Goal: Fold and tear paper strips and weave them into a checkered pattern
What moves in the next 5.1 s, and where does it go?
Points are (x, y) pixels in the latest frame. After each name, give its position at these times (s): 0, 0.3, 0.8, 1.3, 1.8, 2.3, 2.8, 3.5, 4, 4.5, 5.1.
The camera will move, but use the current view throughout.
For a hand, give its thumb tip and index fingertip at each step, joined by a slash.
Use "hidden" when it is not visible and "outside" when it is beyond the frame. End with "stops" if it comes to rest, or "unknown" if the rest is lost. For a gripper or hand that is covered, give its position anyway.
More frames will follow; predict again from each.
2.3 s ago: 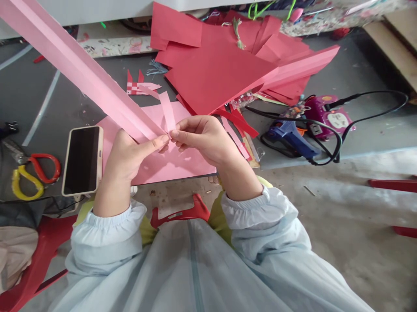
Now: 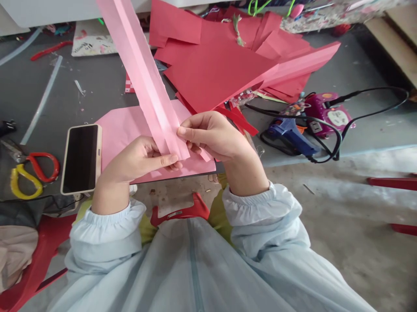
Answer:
wide creased pink paper strip: (143, 78) (160, 119) (162, 108) (171, 108) (145, 88) (137, 117) (175, 153) (182, 182) (176, 182) (179, 181) (181, 182)
narrow pink paper strip: (183, 120) (179, 119) (178, 112) (173, 109) (167, 105) stops
left hand: (184, 160)/(182, 161) (185, 159)/(182, 162) (186, 155)/(179, 156) (180, 166)/(172, 155) (162, 134)/(156, 136) (138, 119)/(138, 130) (178, 167)/(162, 175) (167, 141)/(156, 141) (173, 151)/(155, 154) (168, 138)/(165, 140) (165, 133)/(164, 137)
right hand: (169, 134)/(183, 141) (170, 134)/(184, 141) (171, 131)/(180, 136) (176, 129)/(183, 134) (172, 139)/(181, 143) (171, 167)/(182, 168) (175, 120)/(185, 130) (165, 157)/(180, 154) (165, 138)/(171, 135) (163, 137)/(170, 138) (161, 133)/(166, 136)

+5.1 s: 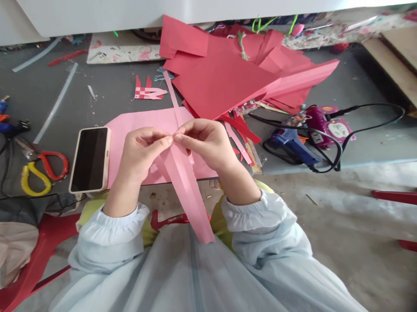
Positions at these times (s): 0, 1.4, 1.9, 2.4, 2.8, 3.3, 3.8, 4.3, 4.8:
wide creased pink paper strip: (186, 185) (183, 181) (183, 179) (181, 180) (180, 174) (183, 176) (184, 174) (180, 170) (182, 173)
left hand: (173, 137)/(172, 141) (176, 137)/(166, 148) (176, 138)/(171, 142) (173, 134)/(166, 141) (175, 138)/(172, 141) stops

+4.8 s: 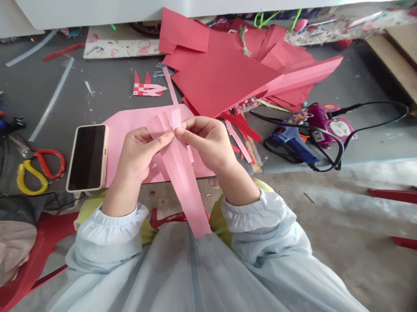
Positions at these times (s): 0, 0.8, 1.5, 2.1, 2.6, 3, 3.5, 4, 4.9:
wide creased pink paper strip: (182, 172) (181, 168) (181, 166) (177, 162) (178, 164) (177, 160) (175, 156) stops

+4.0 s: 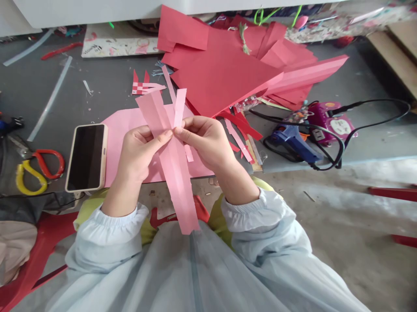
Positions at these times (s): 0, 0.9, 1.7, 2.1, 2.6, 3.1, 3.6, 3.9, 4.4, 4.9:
wide creased pink paper strip: (173, 158) (172, 155) (170, 148) (170, 147) (170, 146) (169, 145) (168, 141) (168, 141) stops

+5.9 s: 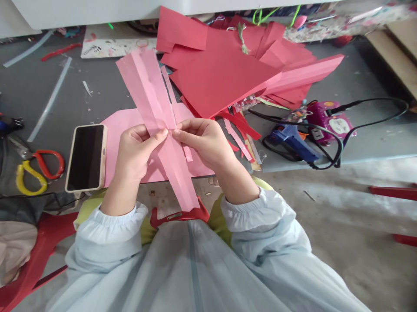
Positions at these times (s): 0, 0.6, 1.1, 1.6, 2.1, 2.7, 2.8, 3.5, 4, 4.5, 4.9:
wide creased pink paper strip: (164, 134) (163, 133) (164, 135) (163, 130) (163, 132) (163, 129) (163, 130) (161, 124) (165, 129) stops
left hand: (171, 129)/(167, 131) (174, 133)/(167, 134) (174, 131)/(168, 134) (172, 129)/(168, 133) (172, 130)/(167, 133) (172, 131)/(167, 133) (171, 131)/(167, 134) (172, 130)/(168, 134) (172, 131)/(165, 138) (173, 130)/(166, 137) (173, 132)/(157, 148)
right hand: (166, 133)/(173, 134) (168, 132)/(174, 135) (168, 133)/(173, 134) (169, 128)/(173, 133) (169, 130)/(173, 134) (170, 127)/(173, 132) (169, 130)/(173, 134) (171, 126)/(174, 132) (170, 130)/(175, 134) (170, 131)/(175, 134) (168, 132)/(176, 135)

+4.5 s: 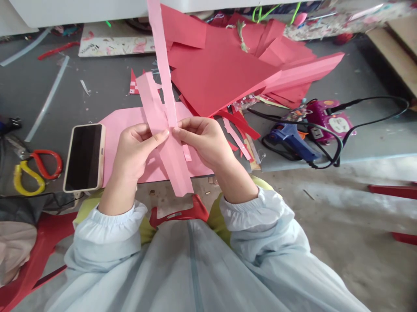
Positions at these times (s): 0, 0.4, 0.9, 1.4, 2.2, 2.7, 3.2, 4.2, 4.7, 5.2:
left hand: (171, 130)/(165, 136) (172, 132)/(155, 147) (174, 129)/(165, 140) (171, 131)/(166, 138) (171, 131)/(160, 144) (174, 129)/(170, 130) (173, 130)/(166, 134) (174, 129)/(169, 134) (172, 128)/(164, 139) (173, 126)/(165, 135)

